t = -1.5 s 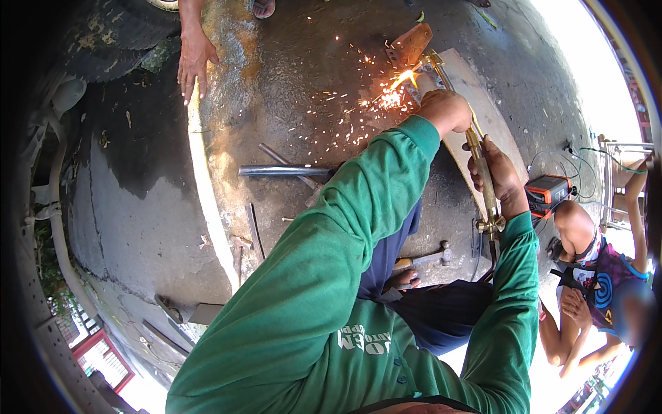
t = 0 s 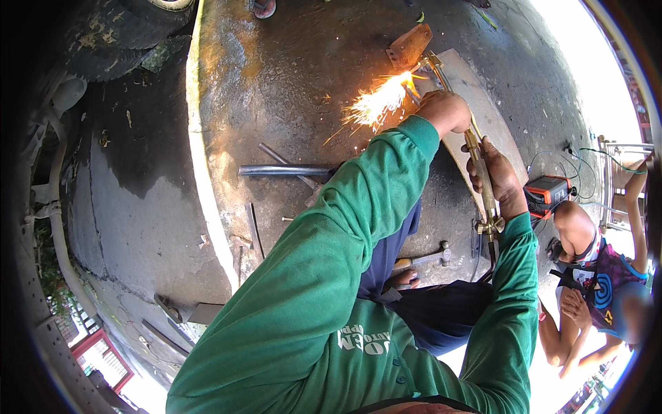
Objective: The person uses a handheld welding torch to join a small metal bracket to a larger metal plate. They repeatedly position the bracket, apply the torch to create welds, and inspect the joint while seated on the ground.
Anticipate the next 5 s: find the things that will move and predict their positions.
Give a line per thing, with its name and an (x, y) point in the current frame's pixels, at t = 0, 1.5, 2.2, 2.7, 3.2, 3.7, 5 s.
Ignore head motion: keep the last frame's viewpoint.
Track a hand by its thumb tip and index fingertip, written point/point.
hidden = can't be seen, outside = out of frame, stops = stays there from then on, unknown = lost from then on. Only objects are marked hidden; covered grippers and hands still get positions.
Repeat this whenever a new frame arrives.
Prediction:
left hand: (450, 119)/(444, 117) (452, 126)/(444, 123) (452, 125)/(444, 123) (451, 125)/(442, 126) (450, 125)/(441, 126) (451, 125)/(441, 126) (447, 125)/(436, 128)

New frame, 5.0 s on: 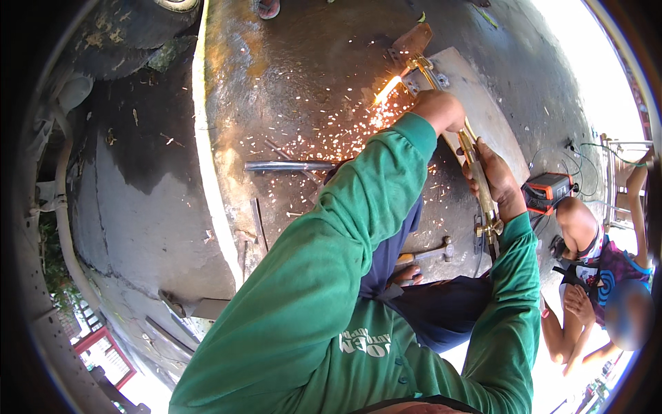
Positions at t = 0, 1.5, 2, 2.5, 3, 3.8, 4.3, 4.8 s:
brass gas torch: (465, 137) (525, 142) (539, 142) (492, 163) (456, 189) (456, 174) stops
left hand: (446, 120)/(435, 123) (583, 203)/(572, 194) (572, 178)/(561, 173) (481, 169)/(461, 144) (454, 188)/(448, 181) (452, 163)/(447, 161) (454, 162)/(448, 159) (454, 161)/(447, 156)
right hand: (481, 138)/(460, 154) (520, 177)/(515, 172) (538, 184)/(529, 178) (493, 200)/(502, 187) (464, 221)/(473, 207) (463, 200)/(469, 191) stops

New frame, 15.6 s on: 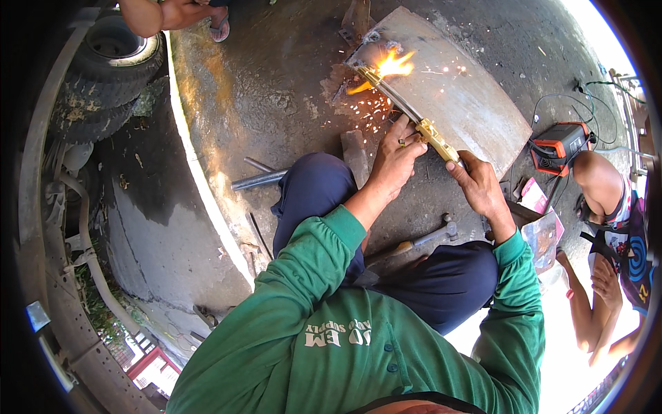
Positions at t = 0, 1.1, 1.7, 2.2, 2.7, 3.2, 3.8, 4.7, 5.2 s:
brass gas torch: (432, 135) (433, 132) (434, 131) (479, 113) (508, 113) (509, 134) (527, 154) (525, 149) (521, 141)
left hand: (425, 143)/(414, 113) (425, 145)/(414, 113) (426, 145)/(413, 112) (429, 136)/(423, 117) (470, 159)/(454, 153) (461, 218)/(454, 212) (444, 283)/(448, 268) (455, 252)/(457, 244) (462, 255)/(461, 242)
right hand: (448, 163)/(456, 161) (449, 160)/(456, 158) (450, 159)/(456, 159) (475, 164)/(484, 152) (499, 161)/(507, 146) (494, 172)/(504, 161) (504, 190)/(525, 177) (524, 191)/(524, 179) (525, 188)/(521, 178)

